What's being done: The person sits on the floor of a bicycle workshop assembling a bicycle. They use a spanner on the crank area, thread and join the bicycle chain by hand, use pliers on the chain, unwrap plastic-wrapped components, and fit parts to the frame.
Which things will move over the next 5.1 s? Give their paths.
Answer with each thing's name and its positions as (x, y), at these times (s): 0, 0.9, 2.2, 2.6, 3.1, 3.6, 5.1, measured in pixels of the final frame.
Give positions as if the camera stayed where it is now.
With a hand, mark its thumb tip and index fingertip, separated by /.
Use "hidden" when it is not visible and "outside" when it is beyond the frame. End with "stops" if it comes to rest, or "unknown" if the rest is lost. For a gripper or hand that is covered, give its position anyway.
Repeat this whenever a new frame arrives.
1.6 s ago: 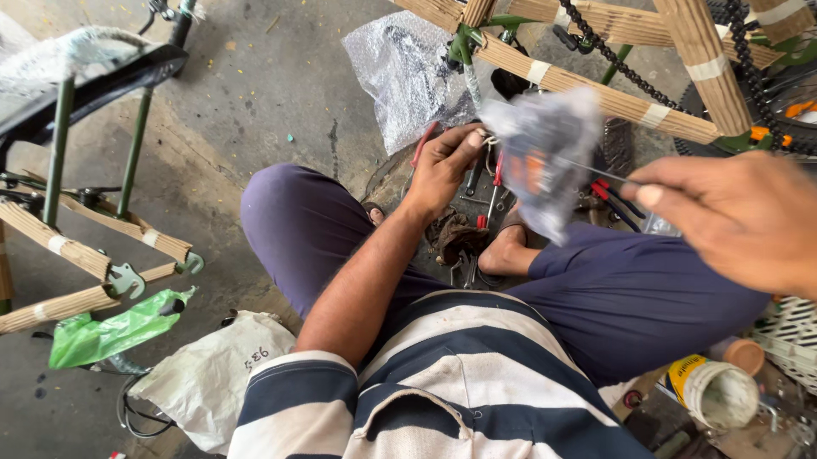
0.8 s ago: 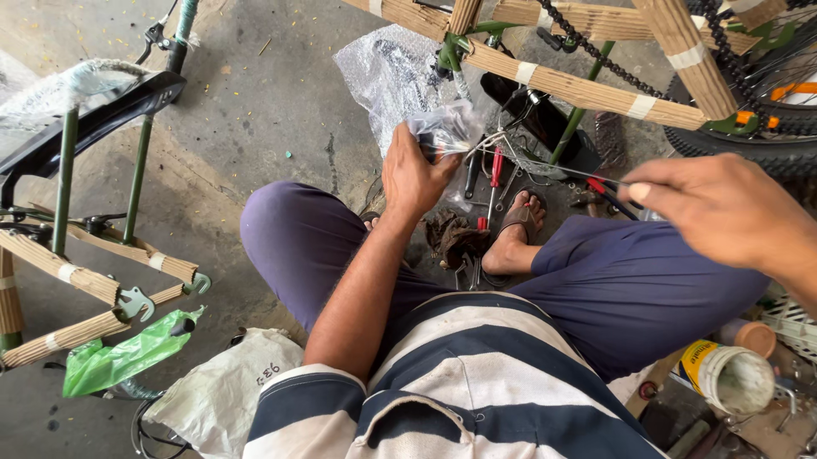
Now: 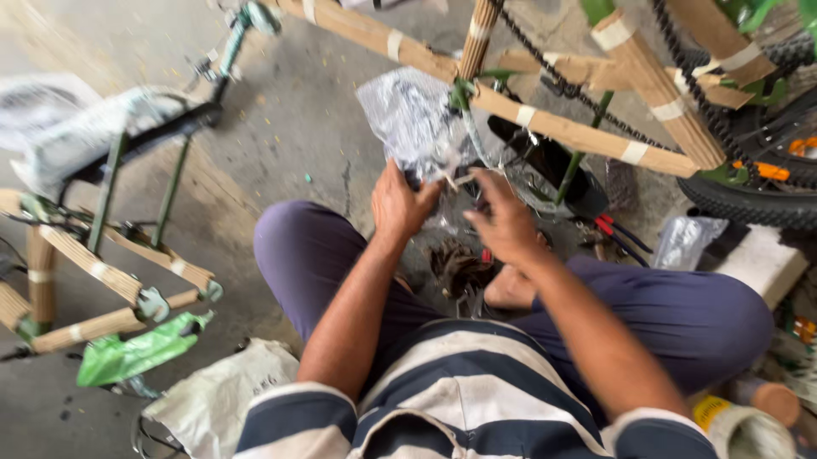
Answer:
small clear plastic bag of parts: (425, 156) (118, 167) (414, 117) (412, 120) hidden hidden hidden
short white cord: (449, 179) (340, 179) stops
left hand: (438, 181)/(404, 169) (154, 195)/(81, 185) (449, 61)/(449, 52) (440, 56)/(439, 48) (473, 36)/(473, 30) (442, 85)/(445, 81) (458, 83)/(462, 72)
right hand: (469, 213)/(478, 174) (248, 230)/(202, 214) (440, 92)/(438, 97) (434, 91)/(433, 97) (427, 84)/(424, 88) (441, 98)/(441, 97) (464, 83)/(459, 77)

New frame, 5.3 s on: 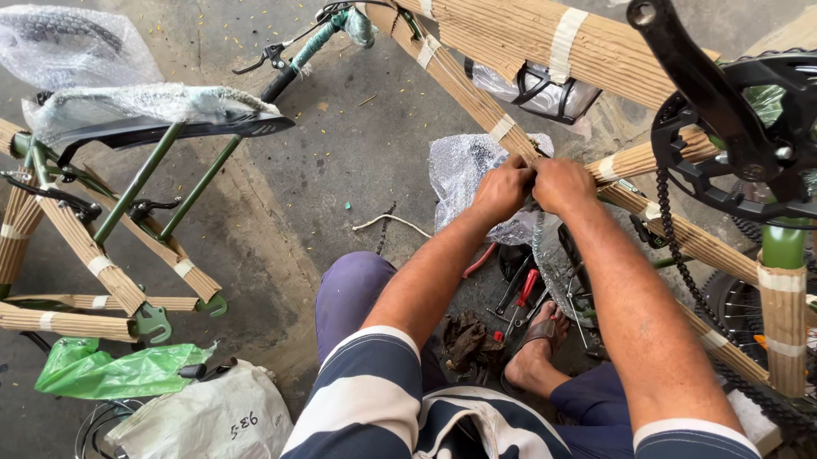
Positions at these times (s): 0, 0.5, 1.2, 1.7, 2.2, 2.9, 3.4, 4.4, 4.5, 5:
small clear plastic bag of parts: hidden hidden hidden hidden hidden (523, 189) (520, 192) (511, 194) (510, 190) (519, 206)
thin metal tie wire: hidden hidden hidden hidden hidden hidden hidden (517, 178) (509, 181) (492, 203)
left hand: (534, 182)/(540, 174) (532, 171)/(536, 157) (499, 184)/(501, 181) (498, 176)/(502, 178) (514, 183)/(518, 177) (523, 176)/(531, 170) (521, 176)/(527, 169) (519, 174)/(514, 174) (518, 163)/(510, 165) (513, 182)/(502, 181)
right hand: (545, 181)/(541, 177) (541, 166)/(545, 169) (529, 153)/(531, 157) (522, 148)/(525, 153) (519, 172)/(519, 160) (537, 176)/(525, 174) (528, 178)/(534, 167) (511, 183)/(509, 180) (509, 186)/(510, 182) (482, 218)/(472, 213)

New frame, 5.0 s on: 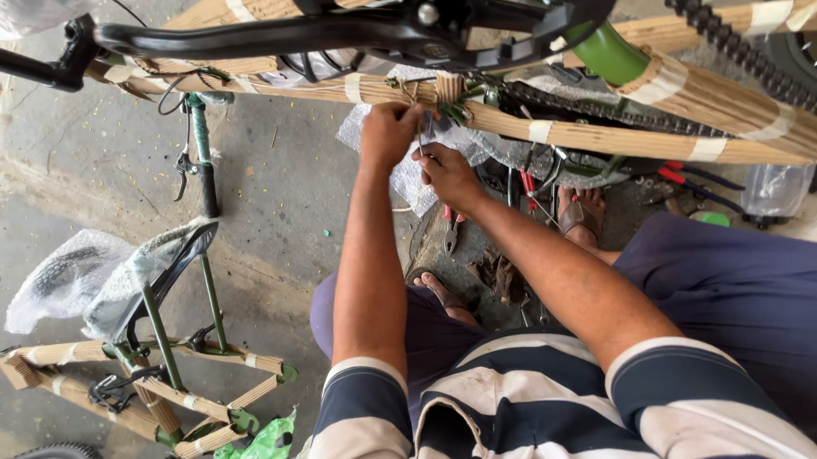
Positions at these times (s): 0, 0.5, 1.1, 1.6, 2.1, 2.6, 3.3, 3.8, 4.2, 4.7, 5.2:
red-handled combination pliers: (452, 226) (452, 226) (452, 226) (461, 241) (430, 158) (437, 154) (430, 140) (431, 134) (468, 231) (488, 264) (508, 285)
thin metal tie wire: (420, 138) (415, 155) (418, 177) (423, 170) hidden hidden hidden hidden hidden (378, 180) (367, 236)
short white cord: (401, 210) (401, 210) (401, 210) (401, 210) (401, 210) (401, 210) (401, 210) (407, 224) (412, 238) (421, 258) (439, 275)
left hand: (419, 105)/(414, 110) (408, 96)/(415, 108) (406, 114)/(407, 115) (414, 103)/(417, 97) (422, 96)/(427, 84) (424, 94)/(426, 87) (390, 89)/(388, 93) (386, 58)/(369, 66) (377, 59)/(367, 69) (417, 182)/(415, 177) (325, 259)/(302, 244)
right hand: (422, 158)/(413, 159) (422, 171)/(415, 166) (452, 225)/(435, 210) (454, 243)/(464, 227) (440, 162)/(418, 156) (444, 154)/(424, 151) (437, 149)/(423, 137) (417, 148)/(422, 148) (461, 241)/(463, 221) (445, 243)/(443, 223) (706, 339)/(736, 307)

